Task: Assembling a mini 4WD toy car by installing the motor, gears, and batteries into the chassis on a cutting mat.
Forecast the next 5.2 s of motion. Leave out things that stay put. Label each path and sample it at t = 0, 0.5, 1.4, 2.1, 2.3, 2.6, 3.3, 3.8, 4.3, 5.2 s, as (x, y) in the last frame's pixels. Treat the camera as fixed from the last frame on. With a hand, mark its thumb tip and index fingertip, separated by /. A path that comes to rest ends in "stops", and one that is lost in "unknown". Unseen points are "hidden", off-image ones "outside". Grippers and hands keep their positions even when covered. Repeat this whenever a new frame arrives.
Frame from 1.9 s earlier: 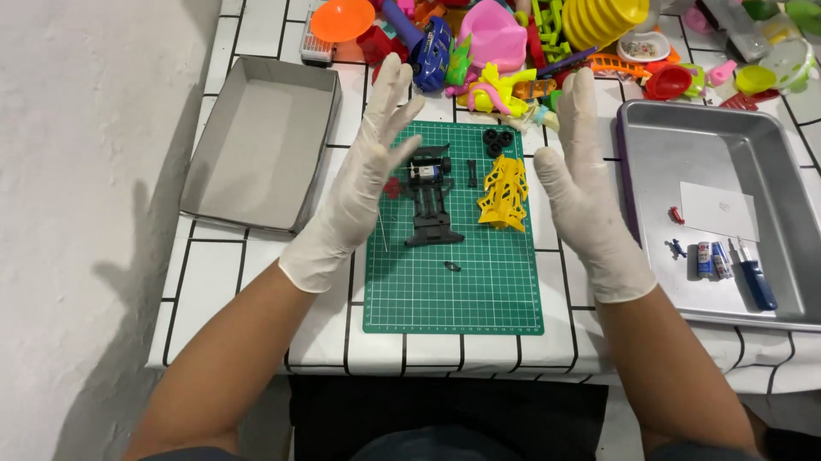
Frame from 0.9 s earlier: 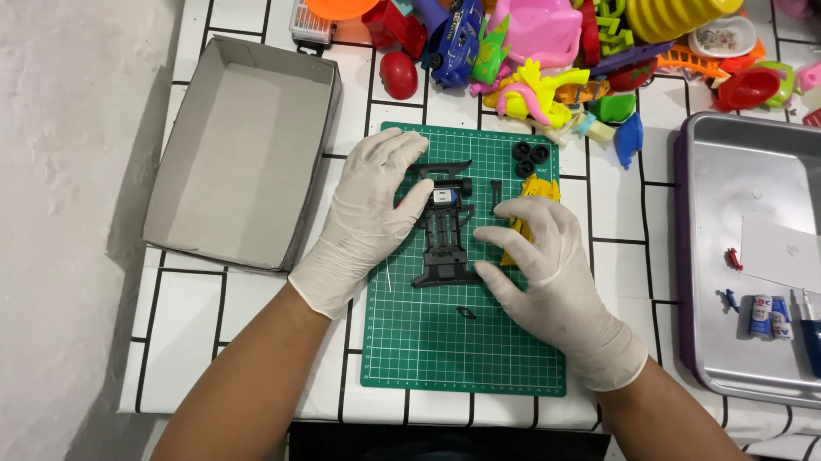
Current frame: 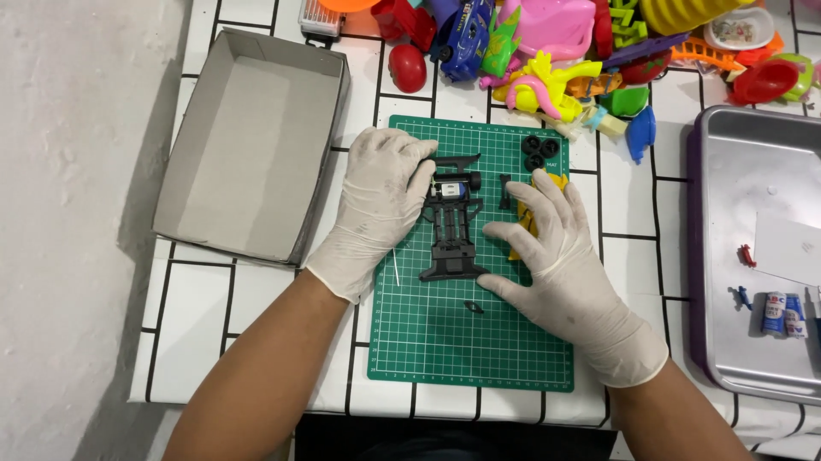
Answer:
black toy car chassis: (450, 222) (451, 222) (495, 185) (535, 191) (534, 237) (519, 244) (477, 236) (413, 181) (413, 170) (409, 170)
small black wheel: (534, 163) (534, 163) (534, 163) (534, 163) (534, 163) (534, 163) (534, 163) (534, 163) (533, 161) (474, 210)
left hand: (429, 160)/(437, 147) (427, 163)/(437, 143) (414, 156)/(415, 143) (416, 167)/(409, 128) (429, 162)/(468, 160) (476, 236)/(503, 218) (497, 225)/(508, 209) (405, 161)/(433, 154) (402, 159)/(429, 140) (410, 162)/(434, 137)
right hand: (480, 281)/(490, 230) (481, 280)/(493, 257) (561, 206)/(541, 203) (607, 186)/(599, 176) (591, 186)/(582, 171) (572, 192)/(564, 176) (584, 176)/(569, 152) (523, 169)/(539, 147) (530, 171)/(539, 153) (476, 220)/(471, 190)

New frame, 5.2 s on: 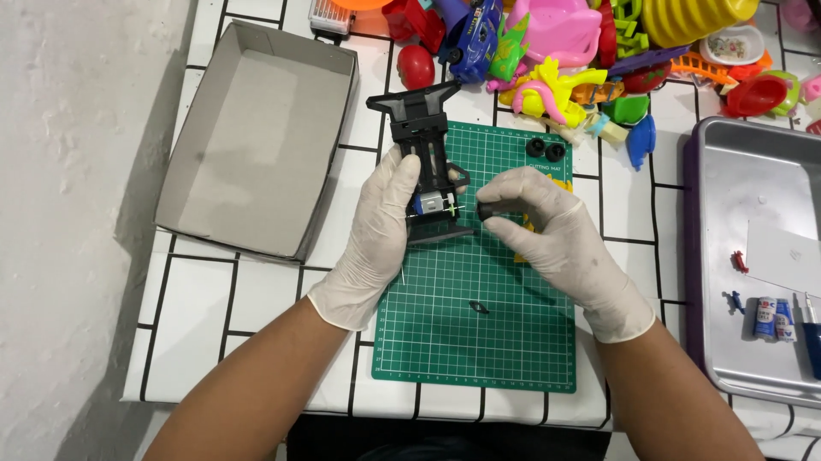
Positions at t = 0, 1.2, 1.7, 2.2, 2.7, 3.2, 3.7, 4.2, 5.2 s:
black toy car chassis: (427, 168) (440, 172) (447, 176) (447, 178) (450, 178) (443, 182) stops
small black wheel: (485, 211) (477, 212) (478, 217) (476, 220) (493, 215) (483, 221) (483, 231) (483, 233) (477, 236)
left hand: (426, 161)/(448, 137) (470, 179)/(467, 149) (466, 185)/(460, 148) (466, 181)/(460, 146) (464, 177)/(466, 157) (446, 180)/(439, 172) (448, 186)/(443, 181) (446, 187)/(439, 181) (445, 187)/(436, 180)
right hand: (486, 221)/(482, 191) (482, 220)/(477, 195) (483, 227)/(480, 202) (480, 229)/(480, 205) (493, 211)/(492, 183) (484, 233)/(489, 200) (483, 236)/(481, 221) (486, 237)/(483, 229) (495, 204)/(486, 219)

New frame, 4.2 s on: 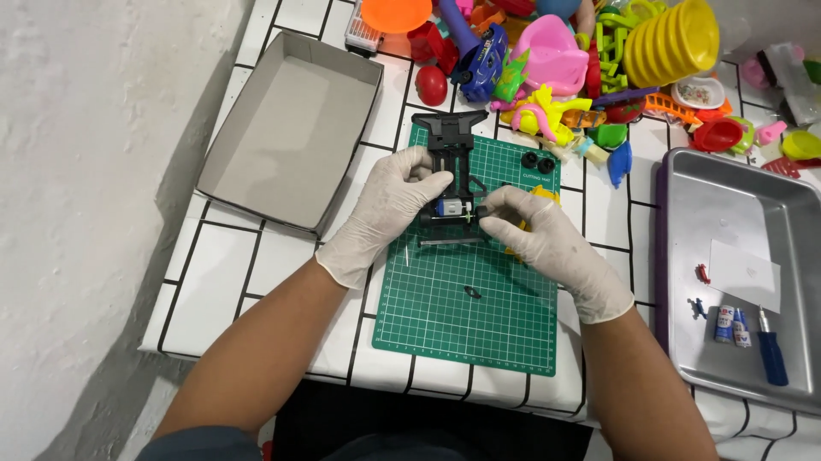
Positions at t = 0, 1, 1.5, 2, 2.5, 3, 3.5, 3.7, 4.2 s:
black toy car chassis: (452, 178) (446, 177) (442, 167) (453, 193) (457, 198) (458, 193) (452, 195) stops
small black wheel: (481, 213) (473, 215) (469, 198) (475, 228) (480, 235) (483, 232) (477, 233) (472, 232) (468, 232)
blue and white AA battery: (723, 323) (723, 323) (723, 323) (720, 318) (717, 313) (714, 311) (705, 317) (706, 314) (676, 291)
left hand: (451, 178)/(445, 174) (450, 177)/(443, 173) (455, 152)/(449, 141) (441, 167)/(461, 181) (440, 174)/(467, 184) (446, 173)/(470, 173) (434, 170)/(465, 182) (434, 169)/(469, 177) (434, 170)/(467, 174)
right hand: (482, 223)/(480, 217) (492, 194)/(483, 210) (546, 169)/(546, 173) (690, 281)/(686, 270) (721, 312)/(737, 312) (632, 180)/(629, 190) (364, 27)/(368, 8) (348, 29)/(345, 20) (354, 49)/(345, 0)

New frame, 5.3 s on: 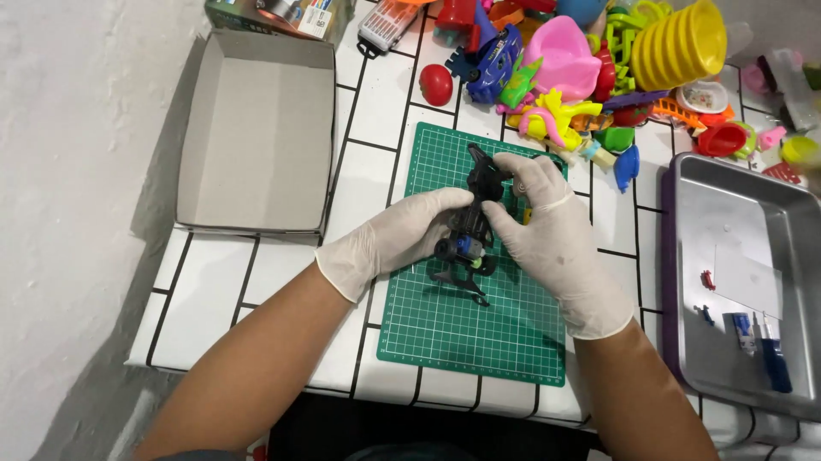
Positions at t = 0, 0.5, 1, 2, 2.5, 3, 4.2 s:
black toy car chassis: (472, 223) (476, 227) (477, 229) (475, 204) stops
small black wheel: (486, 266) (486, 274) (487, 276) (499, 249) (501, 247) (503, 253) hidden
blue and white AA battery: hidden hidden hidden (560, 173) (542, 175) (513, 194) (487, 192)
left hand: (477, 204)/(500, 204) (480, 214)/(501, 217) (483, 215)/(503, 216) (468, 181)/(507, 189) (465, 179)/(504, 190) (472, 187)/(500, 197) (473, 181)/(494, 198)
right hand: (489, 210)/(492, 158) (494, 210)/(497, 167) (502, 209)/(501, 171) (558, 175)/(560, 152) (538, 186)/(546, 158) (505, 202)/(519, 183) (479, 226)/(483, 209)

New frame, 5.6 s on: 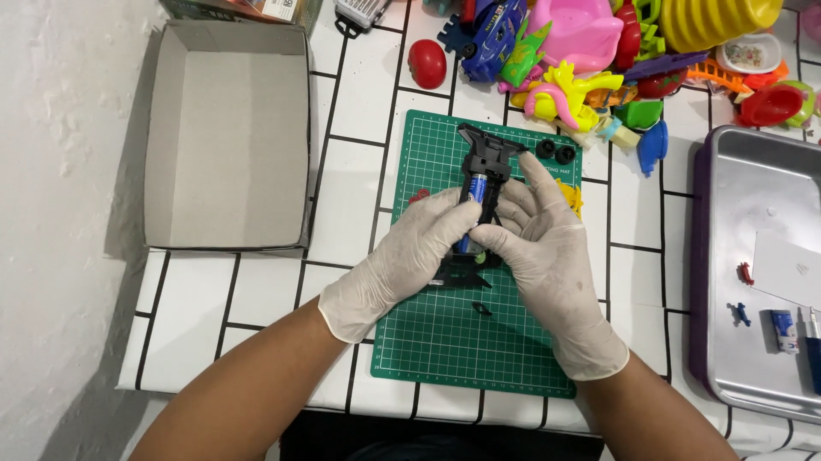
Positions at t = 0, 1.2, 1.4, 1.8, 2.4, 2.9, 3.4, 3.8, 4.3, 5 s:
small black wheel: hidden (502, 266) (499, 263) hidden hidden hidden hidden hidden hidden (507, 242)
left hand: (472, 196)/(478, 231) (480, 202)/(517, 199) (475, 199)/(510, 191) (473, 195)/(510, 190) (474, 193)/(511, 188) (476, 193)/(510, 186) (483, 202)/(514, 181) (492, 204)/(494, 178) (490, 213)/(486, 190) (470, 198)/(473, 179)
right hand: (476, 232)/(526, 154) (479, 230)/(489, 172) (480, 227)/(513, 160) (476, 225)/(518, 161) (476, 223)/(512, 163) (475, 223)/(510, 163) (479, 228)/(535, 161) (476, 217)/(488, 191) (486, 218)/(491, 193) (798, 337)/(800, 328)

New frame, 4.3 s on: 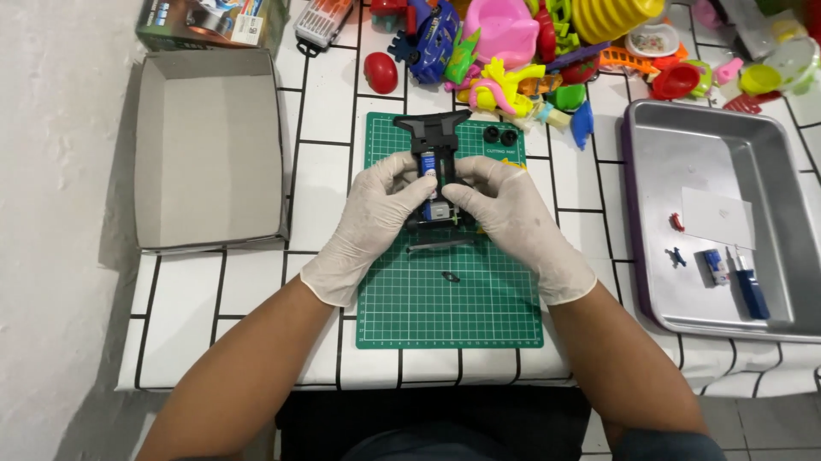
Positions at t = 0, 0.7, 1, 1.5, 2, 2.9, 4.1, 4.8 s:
black toy car chassis: (436, 181) (425, 171) (424, 172) (434, 180) (450, 185) (446, 183) (456, 209) (456, 210)
small black wheel: hidden (460, 207) (460, 208) (465, 218) (473, 218) hidden (473, 248) (476, 251)
blue and white AA battery: (428, 174) (417, 166) (416, 168) (425, 173) (443, 180) (439, 181) (450, 205) (450, 205)
blue and white AA battery: (716, 266) (713, 261) (714, 252) (508, 184) (474, 177) (453, 181) (465, 205) (464, 206)
left hand: (442, 182)/(436, 165) (423, 171)/(425, 156) (423, 173)/(426, 158) (431, 177)/(438, 156) (462, 185)/(457, 161) (459, 185)/(453, 157) (468, 212)/(464, 193) (469, 216)/(465, 203)
right hand: (439, 187)/(442, 167) (726, 267)/(729, 260) (715, 262)/(719, 266) (510, 187)/(511, 170) (475, 174)/(490, 147) (455, 178)/(467, 156) (469, 178)/(477, 164) (473, 181)/(480, 170)

